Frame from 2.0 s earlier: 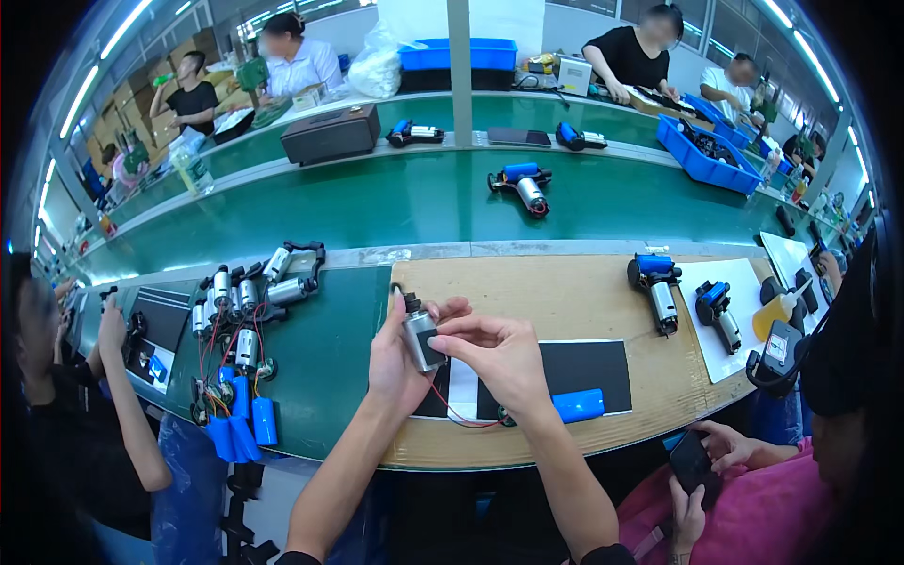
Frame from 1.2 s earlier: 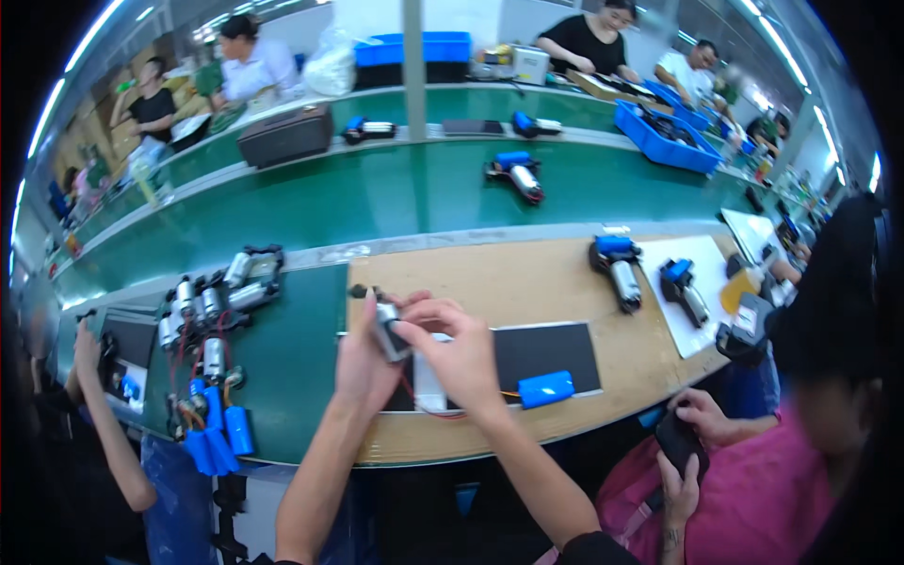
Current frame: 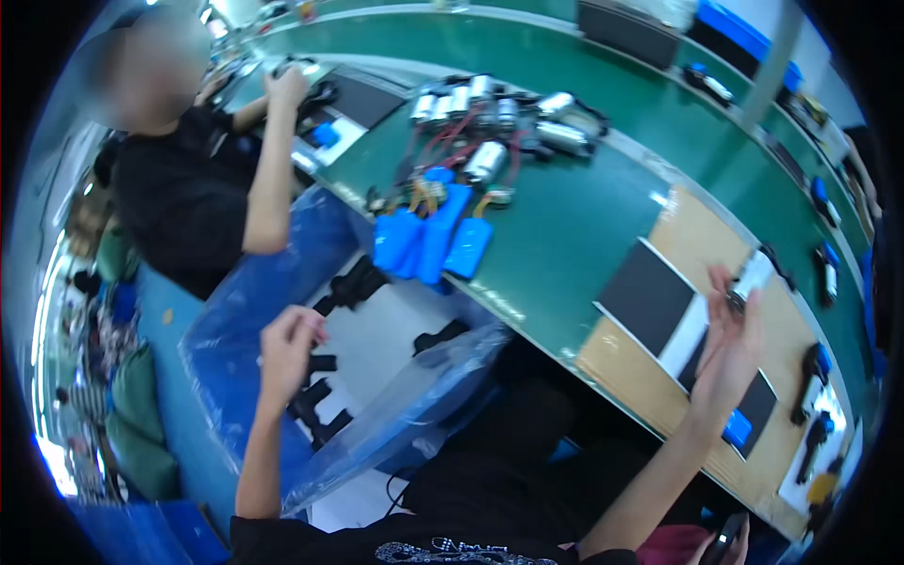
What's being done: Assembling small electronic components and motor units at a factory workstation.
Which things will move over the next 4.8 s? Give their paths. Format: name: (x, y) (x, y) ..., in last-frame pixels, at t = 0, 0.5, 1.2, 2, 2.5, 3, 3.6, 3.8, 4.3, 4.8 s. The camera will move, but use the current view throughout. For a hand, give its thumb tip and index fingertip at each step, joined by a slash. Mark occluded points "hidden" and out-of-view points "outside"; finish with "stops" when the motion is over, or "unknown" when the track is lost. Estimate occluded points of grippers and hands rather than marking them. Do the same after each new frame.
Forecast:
silver cylindrical motor with black crank: (751, 277) (717, 285) (717, 277) (724, 294) (705, 288) (670, 287) (697, 291) (699, 300) (645, 333) (634, 336)
black plastic housing shell: (441, 336) (439, 343) (390, 338) (627, 301) (628, 311) (615, 309) (621, 312) (622, 308) (613, 299) (611, 291)
left hand: (318, 322)/(322, 325) (421, 363)/(405, 353) (365, 371)/(365, 340) (589, 300)/(621, 250) (604, 333)/(617, 265) (593, 334)/(610, 259) (592, 338)/(607, 277) (593, 330)/(612, 266) (602, 332)/(628, 284) (589, 331)/(611, 294)
right hand: (758, 289)/(734, 269) (716, 295)/(706, 278) (727, 290)/(708, 270) (735, 304)/(719, 287) (713, 301)/(696, 288) (663, 308)/(684, 271) (690, 304)/(708, 272) (690, 319)/(708, 287) (638, 357)/(669, 317) (621, 361)/(653, 327)

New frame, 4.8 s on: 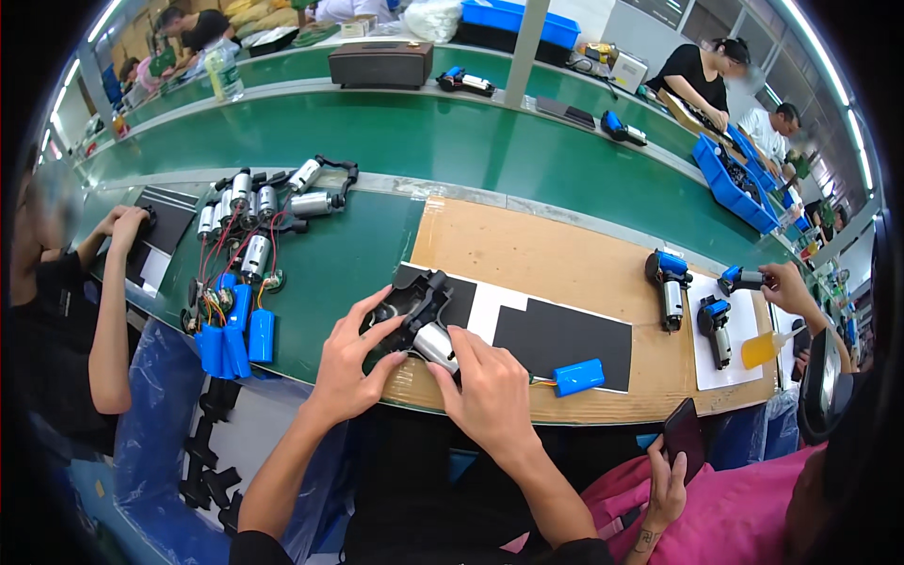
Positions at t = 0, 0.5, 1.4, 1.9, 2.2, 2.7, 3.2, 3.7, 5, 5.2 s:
silver cylindrical motor with black crank: (436, 346) (438, 345) (453, 363) (489, 372) (485, 373) (485, 373) hidden hidden (476, 371) (472, 374)
blue wired battery pack: (579, 376) (579, 376) (575, 381) (439, 475) (479, 308) (480, 311) hidden hidden (473, 313) (467, 317)
black plastic housing shell: (405, 316) (406, 311) (414, 308) (498, 324) (470, 334) (477, 333) (425, 315) (487, 307) (466, 329) (460, 332)
left hand: (395, 360)/(399, 320) (393, 356)/(395, 321) (418, 358)/(457, 332) (456, 366)/(488, 335) (424, 331)/(428, 299) (462, 318)/(463, 302) (395, 345)/(404, 294) (398, 320)/(406, 293) (438, 346)/(445, 306) (435, 352)/(436, 307)
right hand: (436, 372)/(452, 331) (436, 367)/(460, 332) (573, 394)/(562, 369) (450, 485)/(434, 465) (479, 320)/(473, 289) (490, 321)/(482, 299) (452, 331)/(466, 284) (408, 317)/(415, 311) (479, 339)/(486, 304) (477, 341)/(483, 305)

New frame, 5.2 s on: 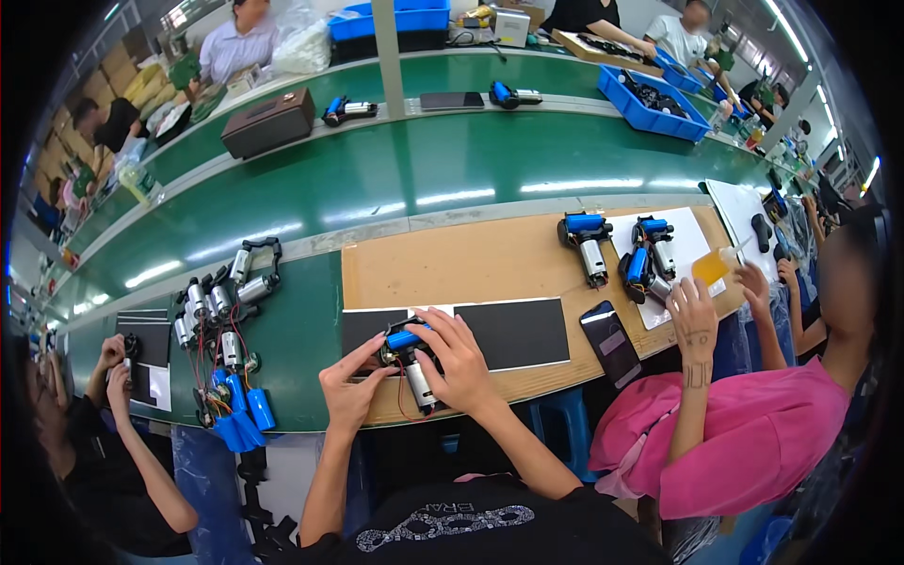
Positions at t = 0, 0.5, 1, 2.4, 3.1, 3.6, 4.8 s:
silver cylindrical motor with black crank: (420, 386) (416, 384) (416, 383) (418, 383) (413, 383) (412, 387) (443, 379)
left hand: (393, 371)/(380, 336) (374, 366)/(368, 337) (372, 364)/(367, 334) (369, 364)/(361, 341) (362, 368)/(354, 344) (362, 373)/(352, 350) (403, 387)/(384, 371)
right hand: (420, 354)/(413, 325) (413, 353)/(410, 323) (410, 355)/(408, 325) (401, 400)/(431, 350) (397, 401)/(424, 349) (397, 400)/(424, 349) (438, 409)/(442, 403)

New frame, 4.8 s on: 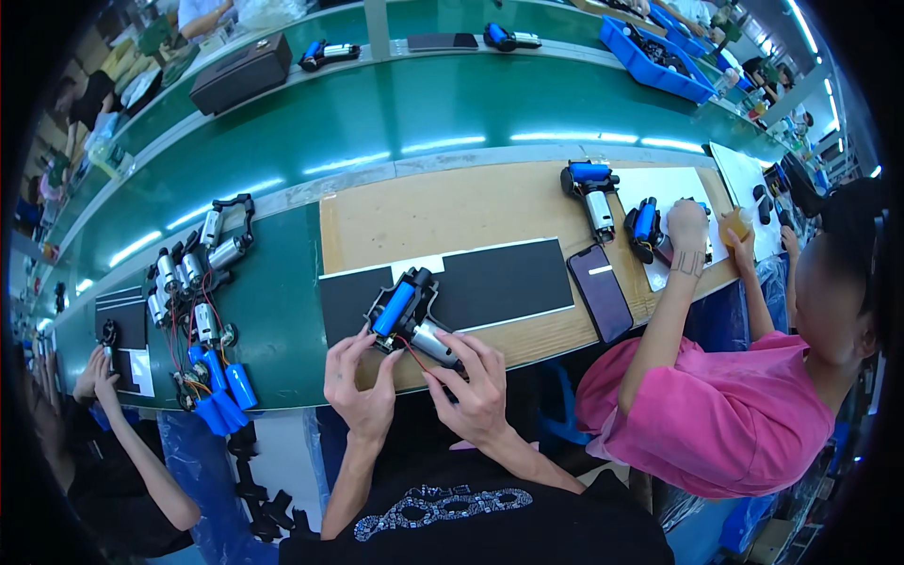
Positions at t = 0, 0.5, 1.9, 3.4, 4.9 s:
blue wired battery pack: (394, 308) (399, 308) hidden (393, 295) (394, 285)
black plastic housing shell: (405, 315) (411, 313) (402, 320) (407, 298) (408, 287)
left hand: (391, 353)/(369, 336) (400, 354)/(378, 338) (416, 347)/(436, 319) (414, 358)/(464, 334) (421, 352)/(450, 322)
right hand: (431, 376)/(435, 369) (445, 359)/(455, 358) (439, 354)/(450, 318) (471, 367)/(466, 351) (448, 354)/(464, 335)

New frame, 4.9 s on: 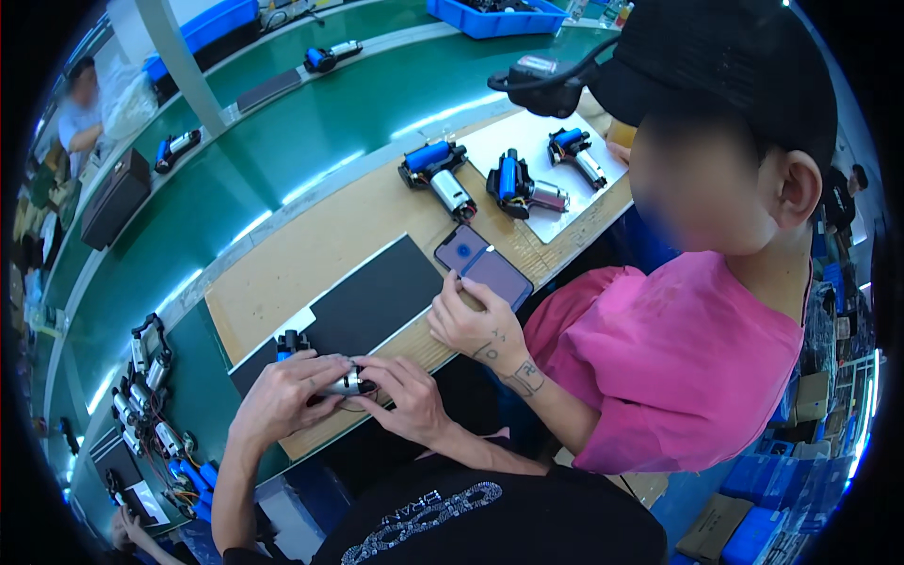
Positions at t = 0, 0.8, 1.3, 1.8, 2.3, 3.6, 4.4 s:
blue wired battery pack: (284, 353) (288, 353) (290, 353) (292, 364) (294, 375) hidden hidden
black plastic housing shell: (297, 350) (300, 361) (301, 353) (296, 344) (306, 378) stops
left hand: (335, 402)/(346, 366) (325, 402)/(340, 370) (346, 402)/(361, 370) (348, 395)/(359, 365) (268, 407)/(251, 384) (329, 404)/(336, 359) (331, 406)/(347, 371)
right hand: (361, 395)/(363, 373) (376, 402)/(358, 393) (399, 392)/(384, 383) (396, 390)/(374, 381) (372, 392)/(358, 376) (348, 395)/(355, 389) (376, 388)/(376, 381)

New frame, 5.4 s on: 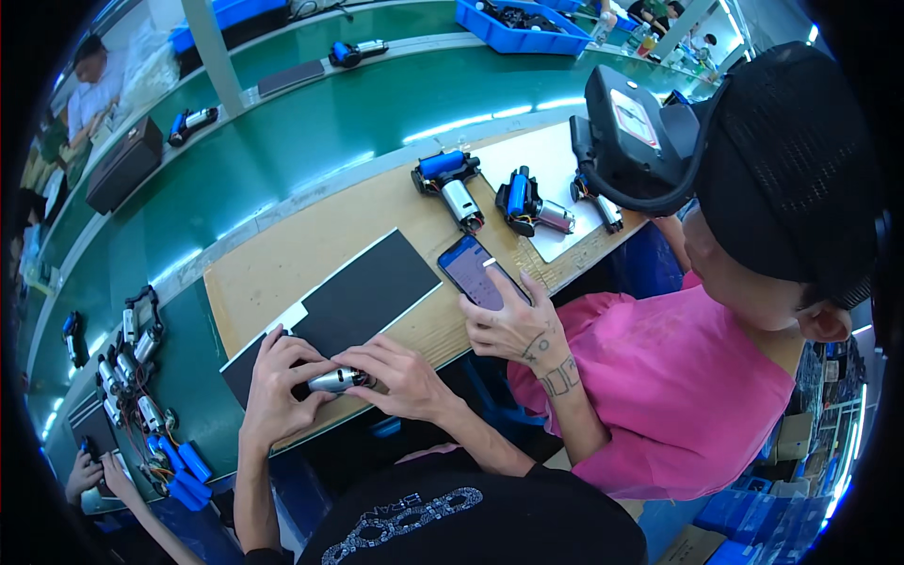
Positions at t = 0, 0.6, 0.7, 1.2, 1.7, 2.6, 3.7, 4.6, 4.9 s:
silver cylindrical motor with black crank: (332, 380) (339, 385) (337, 381) (343, 385) (339, 380) (340, 383) (347, 370) stops
black plastic housing shell: (299, 381) (303, 380) (301, 375) (292, 362) (287, 355) (286, 361) (291, 366) stops
left hand: (326, 399)/(334, 367) (336, 403)/(343, 368) (334, 401)/(339, 365) (333, 407)/(340, 372) (326, 399)/(336, 371) (322, 402)/(334, 369) (346, 393)/(358, 366) (356, 390)/(355, 370) (355, 394)/(356, 369)
right hand: (352, 390)/(340, 354) (356, 391)/(350, 355) (354, 393)/(344, 354) (352, 392)/(345, 359) (357, 394)/(357, 385) (373, 402)/(363, 390) (389, 382)/(374, 367) stops

